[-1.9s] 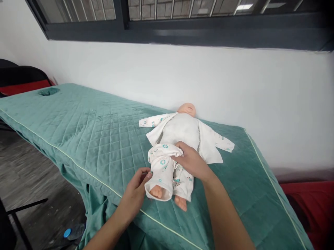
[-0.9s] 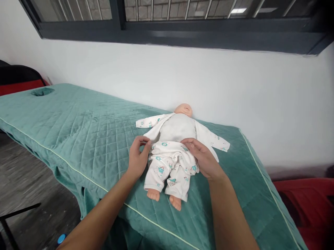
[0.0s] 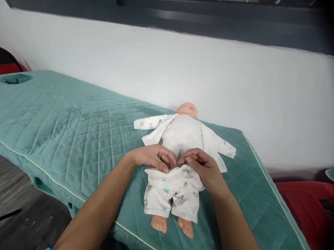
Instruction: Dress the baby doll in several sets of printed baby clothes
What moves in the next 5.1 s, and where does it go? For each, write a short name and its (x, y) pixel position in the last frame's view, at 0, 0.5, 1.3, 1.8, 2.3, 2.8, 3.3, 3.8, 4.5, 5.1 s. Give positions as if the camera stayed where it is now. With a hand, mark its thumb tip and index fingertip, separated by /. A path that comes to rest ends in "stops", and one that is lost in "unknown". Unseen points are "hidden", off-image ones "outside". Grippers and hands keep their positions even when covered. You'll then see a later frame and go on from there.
white printed baby pants: (172, 189) (171, 189) (174, 186) (176, 175) (174, 172) (174, 175) (173, 170) (173, 174) (172, 172) (174, 169)
left hand: (170, 172)/(176, 167) (171, 163)/(174, 159) (168, 163)/(166, 161) (164, 137)/(160, 139) (165, 135)/(162, 138) (174, 145)/(171, 142) (164, 133)/(159, 136) (168, 143)/(167, 140) (163, 133)/(160, 137) (164, 137)/(164, 139)
right hand: (185, 157)/(184, 158) (174, 171)/(174, 168) (184, 158)/(188, 159) (207, 152)/(207, 148) (200, 148)/(203, 147) (199, 148)/(199, 147) (199, 147)/(198, 149) (199, 153)/(199, 150) (198, 155)/(199, 152) (205, 149)/(205, 146)

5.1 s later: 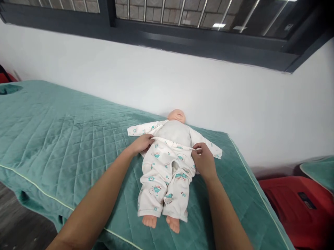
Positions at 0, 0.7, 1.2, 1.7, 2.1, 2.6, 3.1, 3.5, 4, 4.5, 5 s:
left hand: (156, 141)/(156, 143) (155, 143)/(157, 141) (163, 146)/(165, 138) (163, 144)/(166, 137) (160, 144)/(165, 137) (161, 142)/(164, 141) unknown
right hand: (194, 151)/(194, 148) (191, 155)/(188, 148) (191, 149)/(191, 146) (191, 153)/(187, 145) (191, 152)/(187, 144) (190, 152)/(187, 150) (188, 148)/(188, 148) (187, 147)/(188, 145) (190, 145)/(190, 145) (183, 148)/(187, 146) (182, 137)/(186, 141)

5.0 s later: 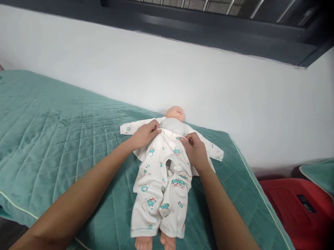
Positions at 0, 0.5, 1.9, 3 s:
white printed baby pants: (163, 179) (164, 175) (165, 174) (161, 172)
left hand: (162, 131)/(159, 132) (163, 127)/(157, 129) (155, 132)/(156, 134) (155, 136)/(156, 137)
right hand: (182, 138)/(186, 142) (193, 130)/(193, 135) (187, 147)/(185, 146) (187, 144)/(185, 146)

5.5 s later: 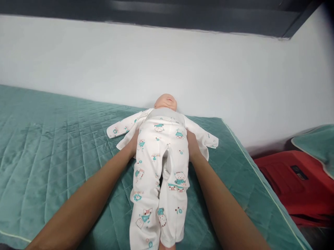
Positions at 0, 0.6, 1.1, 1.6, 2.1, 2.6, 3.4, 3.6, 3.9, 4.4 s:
white printed baby pants: (160, 175) (161, 171) (160, 173) (159, 169) (160, 167) (158, 169) (161, 179) (163, 183) (164, 178) (162, 186)
right hand: (175, 133)/(173, 130) (182, 132)/(180, 130) (171, 125)/(173, 124) (169, 121)/(173, 126) (173, 118)/(171, 117) (184, 160)/(179, 148) (192, 246)/outside outside outside outside

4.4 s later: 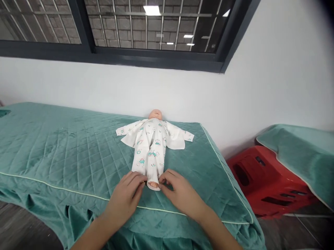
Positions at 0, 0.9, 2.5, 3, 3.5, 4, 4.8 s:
white printed baby shirt: (171, 133) (171, 133) (171, 133) (171, 133) (174, 135) (162, 132) (157, 135)
left hand: (141, 184)/(148, 181) (128, 179)/(129, 180) (143, 151)/(149, 151) (133, 142)/(136, 141) (130, 141)/(128, 141) (135, 128)/(137, 130) (152, 119)/(154, 121)
right hand: (160, 184)/(160, 186) (136, 178)/(134, 181) (173, 153)/(167, 155) (184, 148)/(180, 145) (185, 142)/(187, 144) (171, 142)/(171, 143) (162, 119)/(167, 120)

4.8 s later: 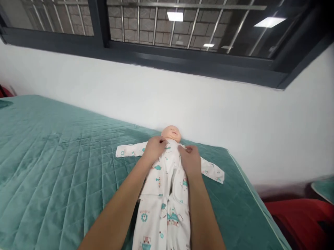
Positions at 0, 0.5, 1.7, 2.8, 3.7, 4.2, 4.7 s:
left hand: (165, 141)/(167, 145) (165, 142)/(165, 144) (170, 140)/(171, 142) (169, 142)/(172, 137) (167, 145)/(172, 144) (167, 145)/(172, 141) (167, 148)/(170, 150)
right hand: (178, 144)/(184, 145) (183, 146)/(183, 152) (173, 143)/(173, 141) (168, 149)/(170, 140) (170, 158)/(172, 149) (168, 153)/(171, 144) (178, 161)/(177, 157)

